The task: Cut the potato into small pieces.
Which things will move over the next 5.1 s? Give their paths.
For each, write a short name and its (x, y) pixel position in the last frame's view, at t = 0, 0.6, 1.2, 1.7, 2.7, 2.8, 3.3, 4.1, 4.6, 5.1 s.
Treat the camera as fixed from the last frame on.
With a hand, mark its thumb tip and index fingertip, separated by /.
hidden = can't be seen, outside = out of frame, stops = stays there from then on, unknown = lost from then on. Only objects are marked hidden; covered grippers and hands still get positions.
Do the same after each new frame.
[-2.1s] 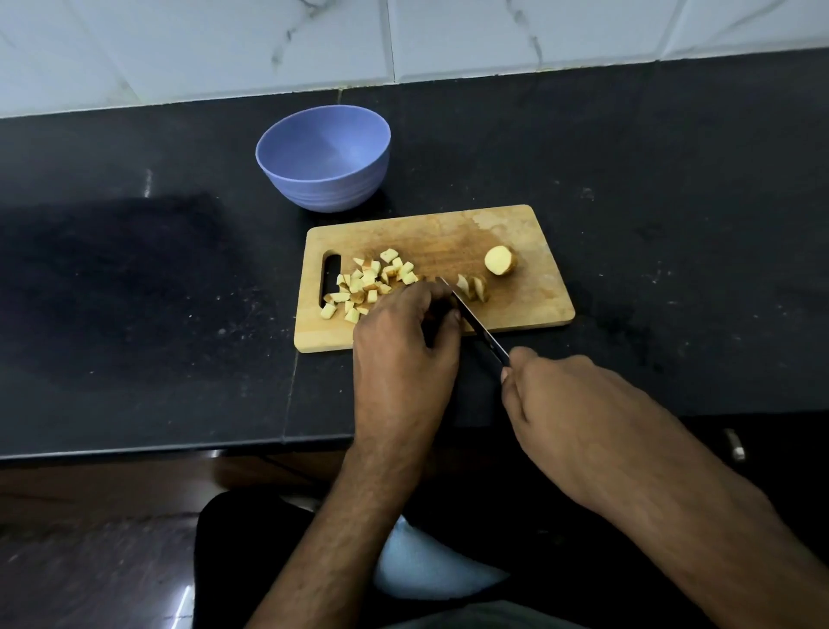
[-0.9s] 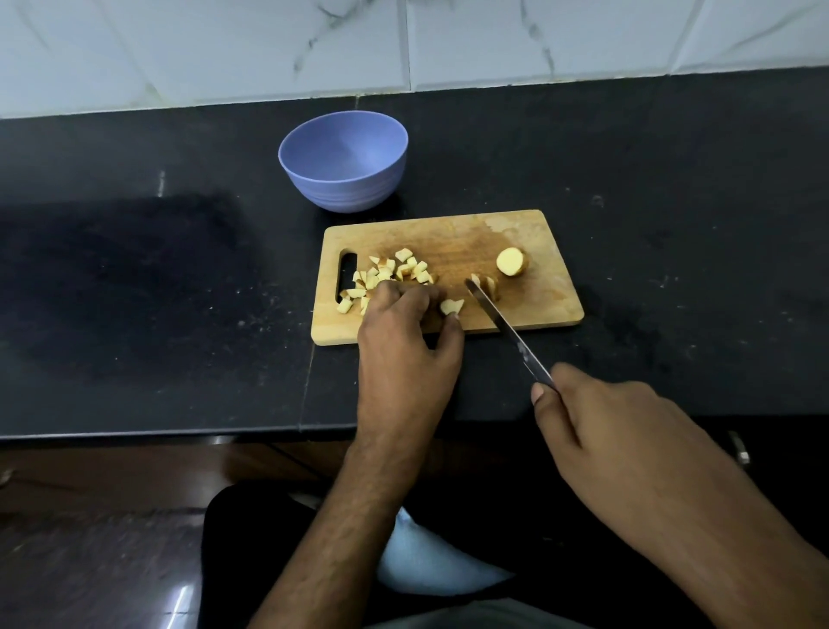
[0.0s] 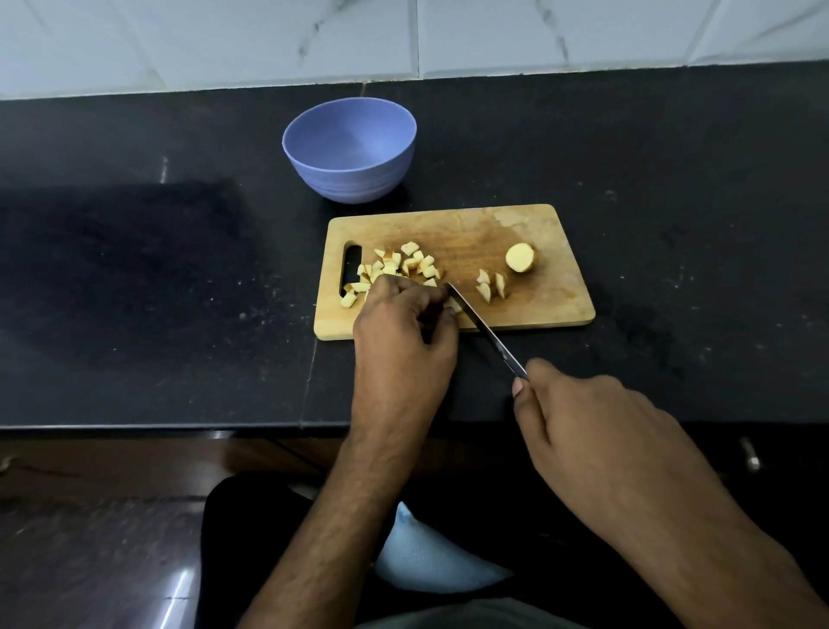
kitchen knife with dark handle: (505, 353) (527, 366) (506, 359) (488, 358) (538, 358) (535, 358) (520, 366) (530, 382) (535, 361) (525, 343)
small potato slice: (452, 305) (453, 304) (452, 307) (452, 305) (458, 302) (462, 300) (460, 307) (464, 301) (464, 293) (470, 293)
left hand: (448, 301)/(446, 284) (450, 300)/(445, 287) (447, 311)/(443, 300) (445, 311)/(441, 298) (467, 299)/(446, 291) (474, 298)/(447, 296) (464, 313)/(455, 303) (424, 309)/(425, 276) (451, 298)/(452, 273) (459, 286)/(459, 279)
right hand: (513, 365)/(526, 392) (544, 384)/(567, 421) (517, 377)/(530, 408) (507, 396)/(514, 400) (541, 374)/(575, 418) (537, 374)/(570, 415) (526, 385)/(547, 419) (540, 396)/(561, 435) (543, 373)/(561, 408) (533, 362)/(544, 395)

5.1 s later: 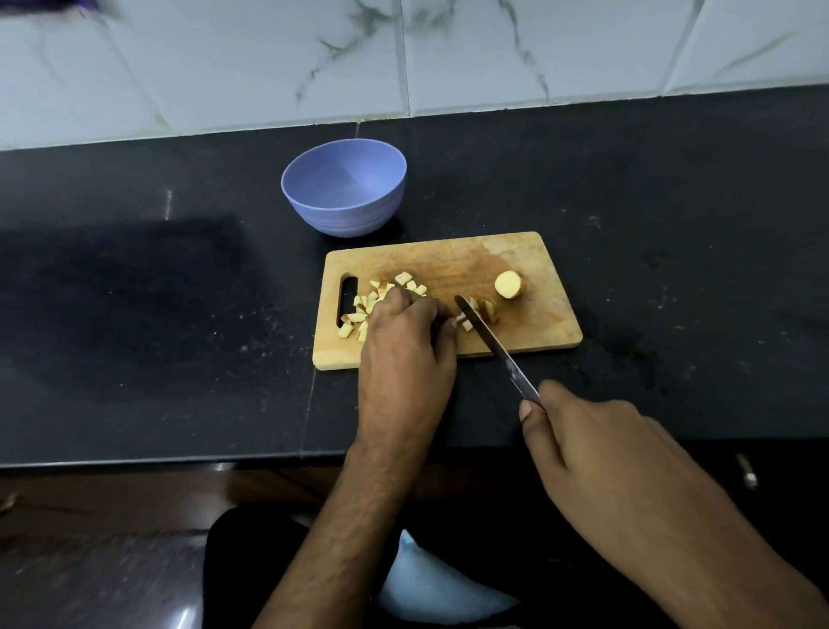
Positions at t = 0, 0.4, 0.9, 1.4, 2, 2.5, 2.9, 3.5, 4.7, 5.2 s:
kitchen knife with dark handle: (513, 368) (492, 372) (524, 366) (529, 376) (537, 379) (523, 371) (503, 367) (491, 359) (517, 328) (517, 330)
small potato slice: (475, 319) (475, 319) hidden hidden (466, 313) (463, 318) (458, 317) (456, 315) hidden hidden
left hand: (450, 314)/(450, 307) (445, 312)/(444, 310) (471, 320)/(461, 294) (434, 302)/(433, 294) (473, 314)/(464, 313) (455, 306)/(458, 308) (454, 321)/(452, 303) (445, 307)/(450, 299) (457, 305)/(453, 288) (474, 307)/(468, 288)
right hand: (520, 387)/(533, 418) (505, 410)/(512, 414) (529, 383)/(541, 419) (536, 393)/(553, 431) (542, 400)/(564, 437) (526, 391)/(539, 421) (505, 385)/(512, 416) (494, 374)/(505, 401) (520, 347)/(521, 387) (518, 350)/(522, 391)

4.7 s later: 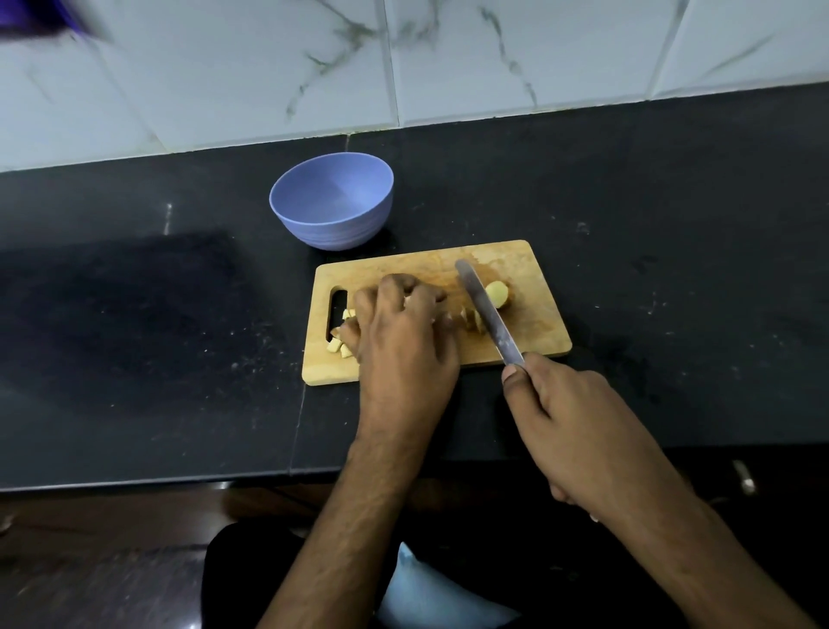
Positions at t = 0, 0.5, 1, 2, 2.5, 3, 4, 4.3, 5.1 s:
kitchen knife with dark handle: (504, 340) (503, 341) (497, 359) (495, 387) (507, 397) (487, 383) (518, 394) (499, 365) (480, 366)
small potato slice: (465, 316) (451, 315) (452, 322) (448, 320) (445, 325) (440, 328) (456, 322) stops
left hand: (446, 317)/(441, 299) (461, 318)/(456, 300) (458, 333)/(451, 309) (450, 317)/(442, 315) (456, 329)/(445, 312) (441, 332)/(440, 305) (451, 318)/(447, 309) (443, 315)/(441, 310) (435, 314)/(432, 312)
right hand: (507, 359)/(509, 399) (505, 362)/(510, 403) (500, 379)/(508, 410) (502, 408)/(520, 445) (513, 411)/(535, 450) (490, 395)/(511, 430) (520, 412)/(549, 455) (502, 386)/(519, 428) (480, 388)/(491, 407)

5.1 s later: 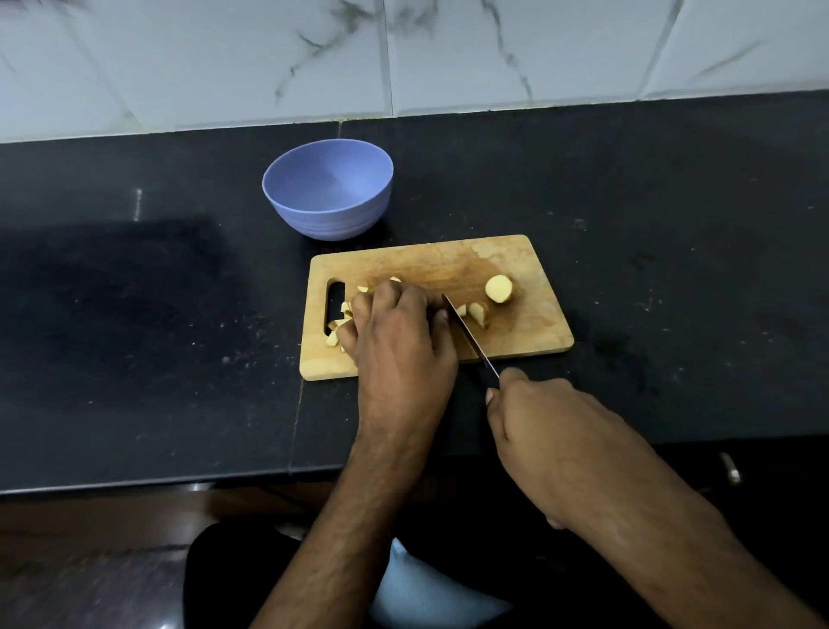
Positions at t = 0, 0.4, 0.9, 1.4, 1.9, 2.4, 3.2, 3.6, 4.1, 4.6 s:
kitchen knife with dark handle: (486, 361) (510, 329) (517, 327) (521, 332) (520, 333) (520, 333) (521, 355) (520, 361) (508, 354) (520, 365)
potato wedge: (478, 314) (478, 314) (478, 314) (469, 311) (460, 308) (455, 308) (469, 311) stops
left hand: (438, 308)/(435, 305) (457, 307)/(448, 300) (445, 302)/(445, 279) (484, 314)/(480, 295) (455, 303)/(465, 264) (450, 304)/(451, 284) (476, 315)/(464, 298) (470, 313)/(463, 292) (470, 311)/(464, 293) (458, 319)/(447, 306)
right hand: (486, 383)/(497, 402) (513, 353)/(507, 382) (518, 350)/(518, 392) (520, 355)/(522, 397) (519, 356)/(523, 399) (520, 355)/(530, 401) (525, 380)/(532, 418) (526, 382)/(535, 418) (516, 376)/(521, 392) (527, 390)/(535, 420)

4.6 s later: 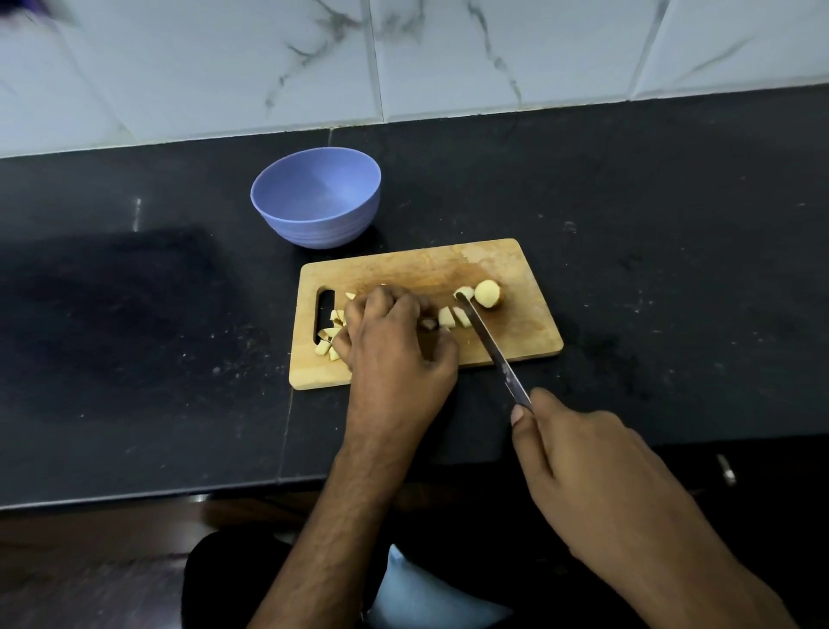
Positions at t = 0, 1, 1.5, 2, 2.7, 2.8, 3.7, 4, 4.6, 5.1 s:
kitchen knife with dark handle: (506, 371) (471, 364) (489, 392) (508, 378) (493, 380) (486, 377) (521, 370) (520, 369) (506, 367) (500, 366)
left hand: (446, 325)/(435, 312) (436, 321)/(442, 309) (440, 319)/(432, 305) (451, 326)/(452, 293) (448, 329)/(443, 317) (446, 327)/(442, 321) (432, 315)/(434, 291) (467, 313)/(452, 299) (448, 316)/(452, 303) (441, 312)/(442, 305)
right hand: (512, 396)/(522, 426) (469, 380)/(485, 413) (494, 416)/(506, 448) (512, 398)/(529, 438) (495, 401)/(509, 434) (491, 401)/(507, 435) (525, 394)/(541, 430) (525, 394)/(540, 430) (510, 389)/(525, 421) (505, 388)/(515, 418)

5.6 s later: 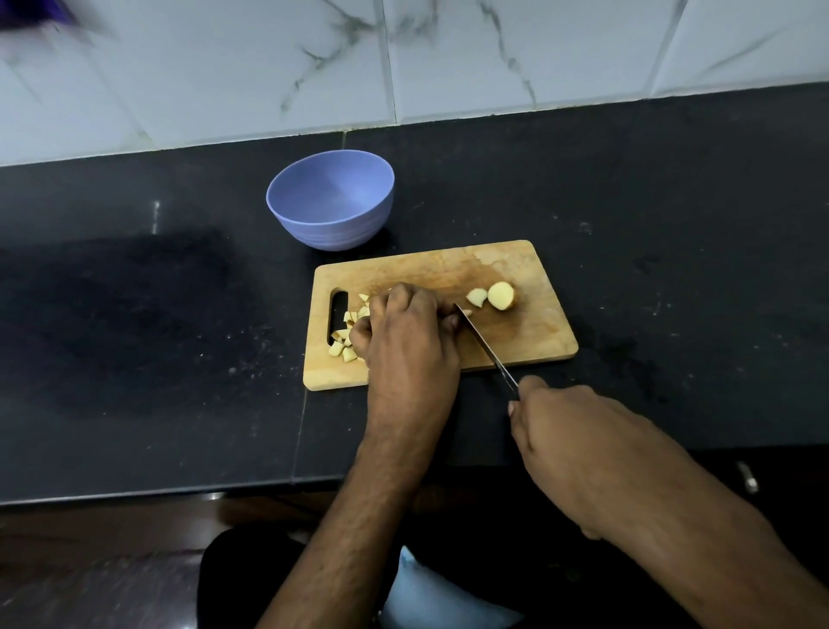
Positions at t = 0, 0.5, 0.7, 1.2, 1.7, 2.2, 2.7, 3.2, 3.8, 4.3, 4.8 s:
kitchen knife with dark handle: (501, 368) (513, 352) (509, 363) (520, 353) (539, 335) (538, 340) (528, 344) (529, 341) (512, 349) (508, 353) (507, 356)
small potato chunk: (477, 297) (477, 297) (477, 297) (477, 297) (477, 295) (461, 313) (457, 322) (464, 315) (467, 312) hidden hidden
left hand: (448, 312)/(449, 310) (460, 316)/(450, 285) (455, 333)/(470, 283) (452, 311)/(437, 287) (478, 300)/(469, 287) (477, 318)/(471, 303) (472, 319)/(459, 304) (461, 316)/(457, 303) (466, 310)/(459, 303) (439, 315)/(447, 308) (439, 320)/(447, 315)
right hand: (510, 397)/(518, 410) (516, 366)/(518, 399) (509, 378)/(522, 413) (527, 380)/(553, 417) (537, 365)/(550, 404) (537, 366)/(554, 408) (531, 373)/(543, 414) (531, 369)/(542, 410) (516, 373)/(523, 403) (515, 378)/(525, 405) (513, 378)/(520, 400)

